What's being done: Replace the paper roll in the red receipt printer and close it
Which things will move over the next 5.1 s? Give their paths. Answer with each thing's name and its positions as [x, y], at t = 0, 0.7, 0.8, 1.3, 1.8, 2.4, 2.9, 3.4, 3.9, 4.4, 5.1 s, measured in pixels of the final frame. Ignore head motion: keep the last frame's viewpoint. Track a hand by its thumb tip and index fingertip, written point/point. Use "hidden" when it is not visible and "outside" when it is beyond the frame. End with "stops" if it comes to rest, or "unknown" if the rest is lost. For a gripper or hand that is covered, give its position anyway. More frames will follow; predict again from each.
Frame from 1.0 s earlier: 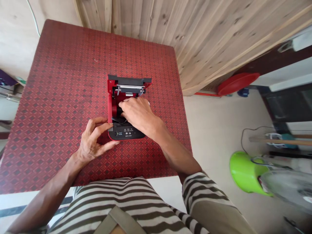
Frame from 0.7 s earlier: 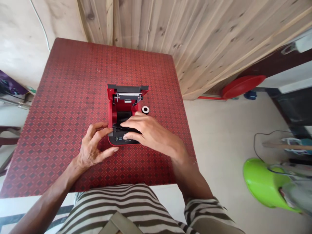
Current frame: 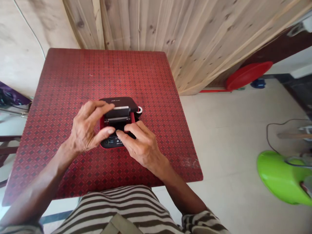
black paper roll with white end: [118, 127] [118, 127] [118, 127] [118, 127] [118, 127] [118, 127] [116, 118] [117, 118] [117, 117] [145, 138] [142, 137]
left hand: [114, 130]/[114, 106] [117, 147]/[118, 126] [118, 148]/[117, 126] [111, 147]/[103, 135] [111, 148]/[104, 135] [111, 148]/[103, 134] stops
right hand: [123, 135]/[117, 134] [130, 143]/[131, 136] [131, 147]/[136, 140] [128, 147]/[132, 139] [128, 146]/[132, 140] [131, 147]/[134, 138] [116, 115]/[113, 116] [115, 113]/[110, 112] [118, 119]/[115, 115] [142, 141]/[145, 135] [139, 116]/[137, 105]

